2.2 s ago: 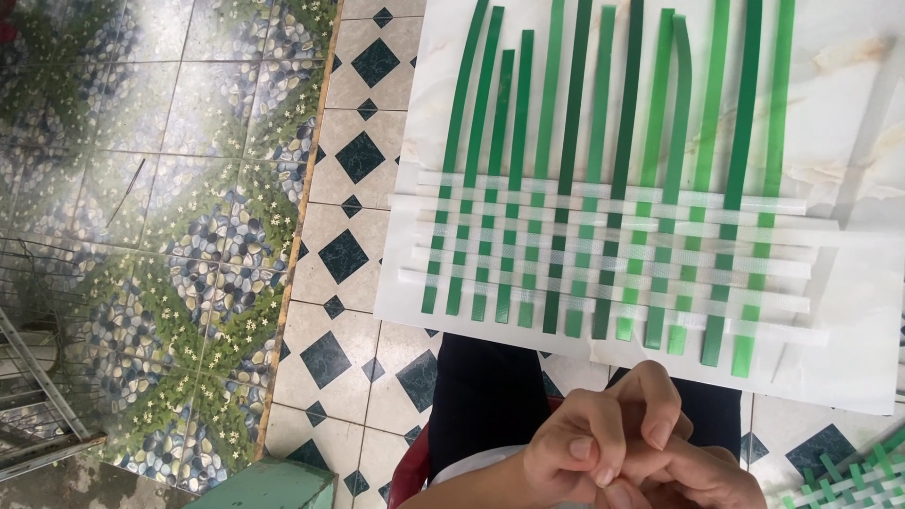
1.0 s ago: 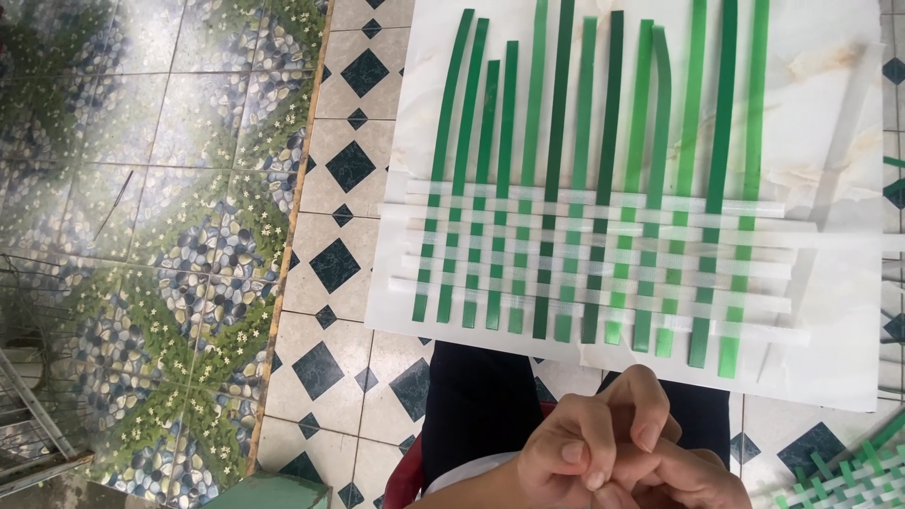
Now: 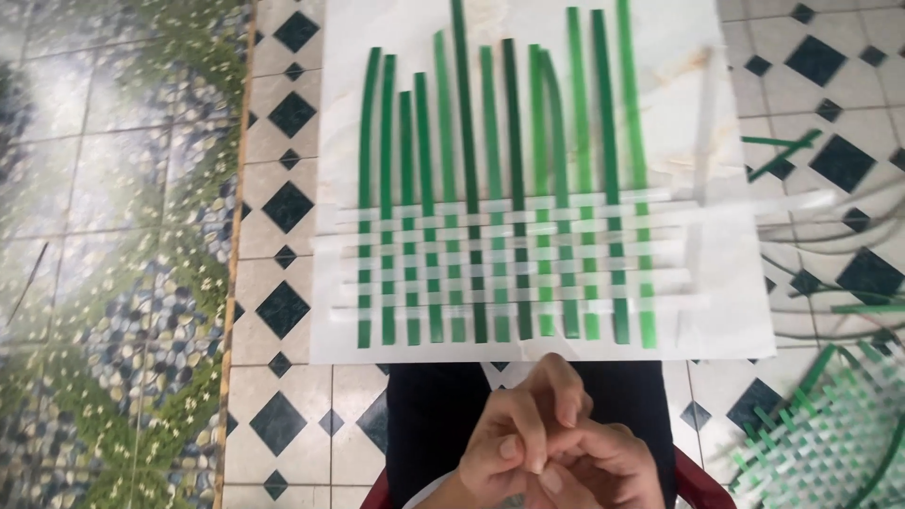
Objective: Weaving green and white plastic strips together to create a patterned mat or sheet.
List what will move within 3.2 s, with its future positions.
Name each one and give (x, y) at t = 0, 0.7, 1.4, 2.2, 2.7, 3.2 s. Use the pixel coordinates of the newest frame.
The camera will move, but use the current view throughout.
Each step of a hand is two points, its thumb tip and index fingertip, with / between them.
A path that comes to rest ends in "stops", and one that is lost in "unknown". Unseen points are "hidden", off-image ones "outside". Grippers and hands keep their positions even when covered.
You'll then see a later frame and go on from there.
translucent white plastic strip: (704, 198) (704, 198) (704, 198) (607, 266) (546, 310) (569, 330)
left hand: (520, 443)/(534, 469) (299, 368)/(339, 322) (535, 330)/(504, 268) (531, 324)/(499, 264) (471, 332)/(494, 271) (484, 324)/(489, 314)
right hand: (541, 464)/(526, 464) (609, 392)/(594, 385) (723, 270)/(772, 244) unknown

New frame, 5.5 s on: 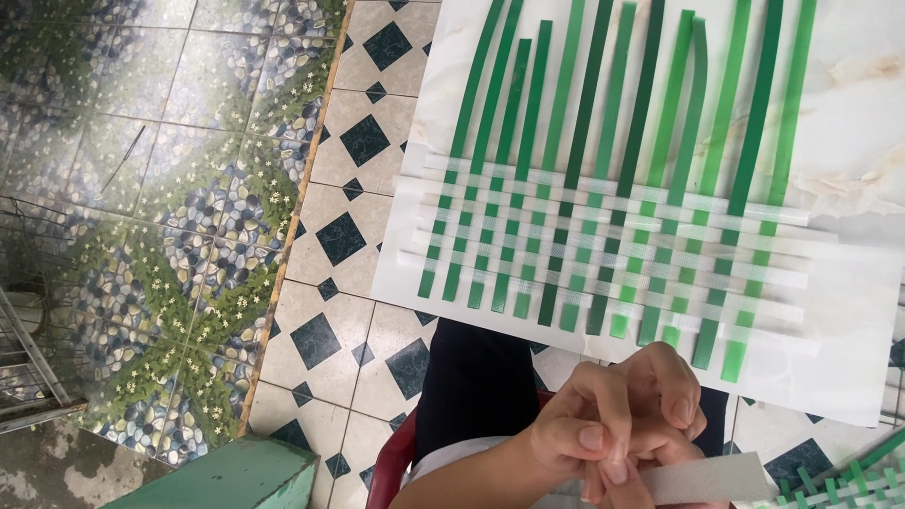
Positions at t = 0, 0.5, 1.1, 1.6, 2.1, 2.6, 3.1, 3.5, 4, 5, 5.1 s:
translucent white plastic strip: hidden hidden (679, 450) (731, 426) (847, 357) (868, 318) (887, 284) (740, 332) (765, 396) (745, 436) (753, 442)
left hand: (612, 438)/(615, 463) (613, 436)/(617, 460) (626, 418)/(637, 442) (663, 408)/(660, 402) (573, 296)/(560, 295) (555, 260)/(540, 258) (546, 257)/(544, 260) (624, 330)/(626, 323) (665, 374)/(658, 369) (685, 393)/(703, 376) (687, 397)/(706, 378)

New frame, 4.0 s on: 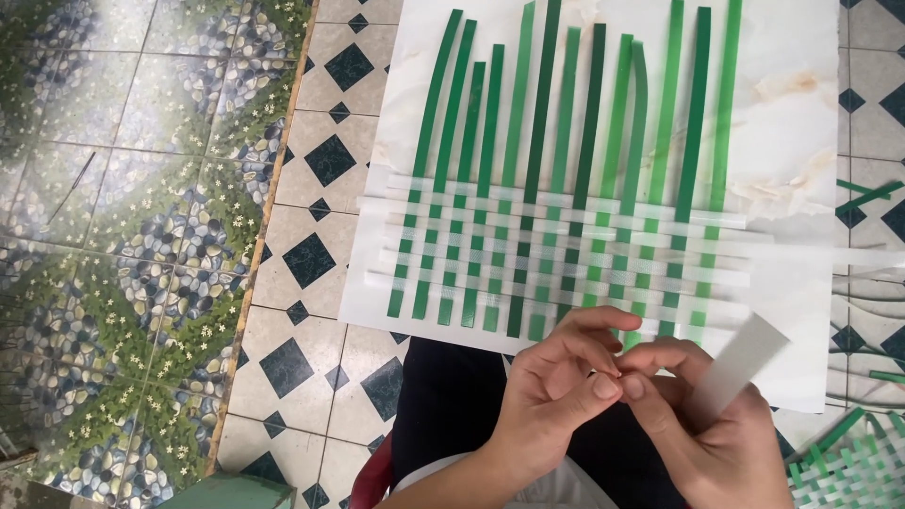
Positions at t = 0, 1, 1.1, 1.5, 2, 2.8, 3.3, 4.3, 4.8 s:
translucent white plastic strip: (714, 396) (698, 436) (706, 441) (737, 456) (750, 461) (786, 470) (817, 434) (784, 451) (751, 473)
left hand: (619, 384)/(612, 380) (637, 402)/(654, 382) (639, 405)/(657, 385) (643, 416)/(672, 394) (642, 411)/(672, 398) (667, 446)/(698, 414) (636, 407)/(655, 393) (648, 410)/(648, 403) (656, 413)/(673, 410)
right hand: (630, 382)/(623, 369) (669, 375)/(654, 371) (672, 379)/(658, 374) (684, 378)/(673, 381) (687, 384)/(672, 382) (721, 396)/(705, 401) (715, 402)/(697, 391) (659, 404)/(650, 405) (680, 394)/(660, 394)

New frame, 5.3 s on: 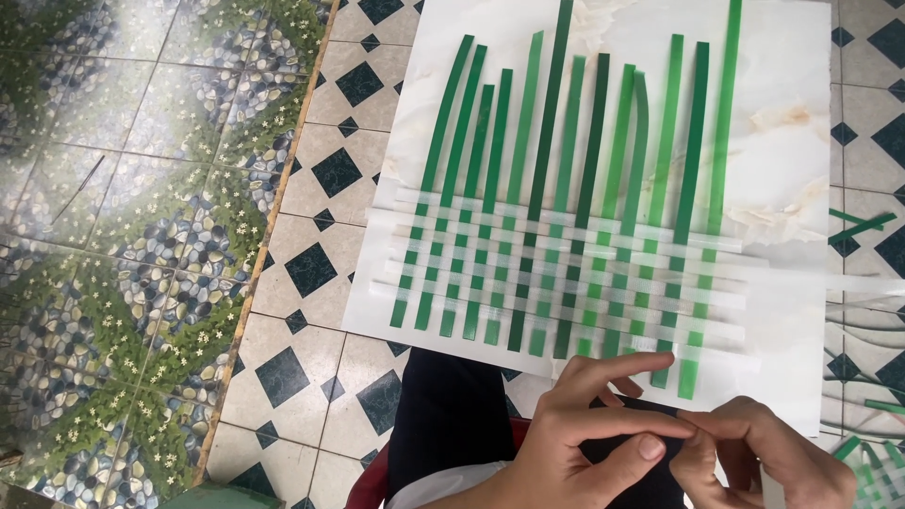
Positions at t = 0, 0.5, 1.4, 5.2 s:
translucent white plastic strip: (772, 491) (775, 494) (851, 461) hidden
left hand: (663, 439)/(686, 427) (657, 433)/(681, 424) (643, 428)/(669, 396) (563, 464)/(576, 486)
right hand: (696, 415)/(680, 426) (694, 419)/(682, 429) (735, 414)/(717, 398) unknown

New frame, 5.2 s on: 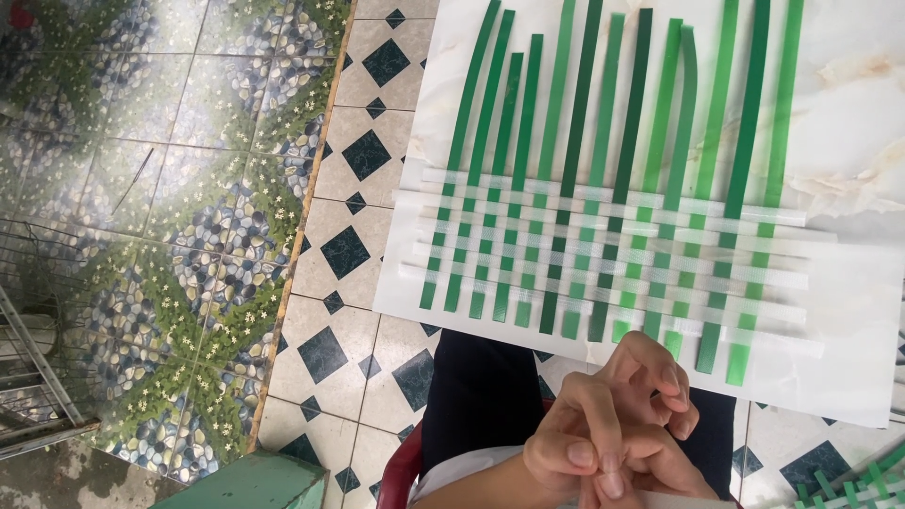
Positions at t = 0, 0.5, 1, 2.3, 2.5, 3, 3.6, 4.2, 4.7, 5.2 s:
translucent white plastic strip: hidden hidden (673, 504) (746, 482) (747, 484) (754, 483) (747, 489) (719, 500) (686, 501) hidden
left hand: (597, 454)/(611, 478) (598, 457)/(612, 479) (600, 456)/(610, 477) (651, 438)/(653, 433) (661, 451)/(649, 435) (658, 447)/(650, 436) (653, 455)/(644, 444) (589, 474)/(603, 471) (589, 472)/(600, 474) (585, 472)/(598, 481)

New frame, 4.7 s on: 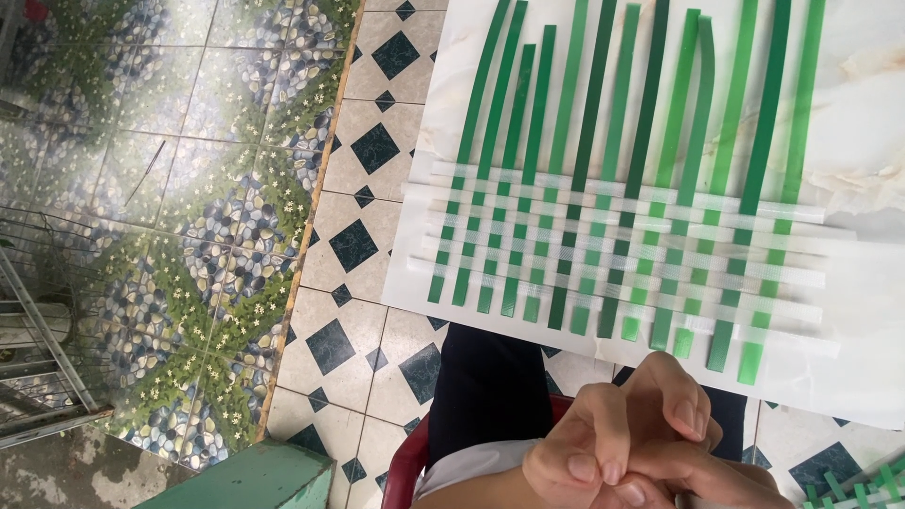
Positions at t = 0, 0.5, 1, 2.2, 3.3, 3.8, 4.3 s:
translucent white plastic strip: (693, 502) hidden hidden (645, 495) (673, 498) (656, 483) (647, 471)
left hand: (597, 472)/(609, 474) (594, 472)/(606, 481) (594, 474)/(605, 484) (563, 425)/(587, 452) (574, 424)/(592, 455) (566, 426)/(599, 459) (562, 423)/(591, 455)
right hand: (680, 372)/(672, 385) (675, 356)/(668, 369) (583, 466)/(576, 479) (579, 468)/(567, 466) (595, 456)/(579, 467) (590, 460)/(587, 471) (587, 456)/(581, 471)

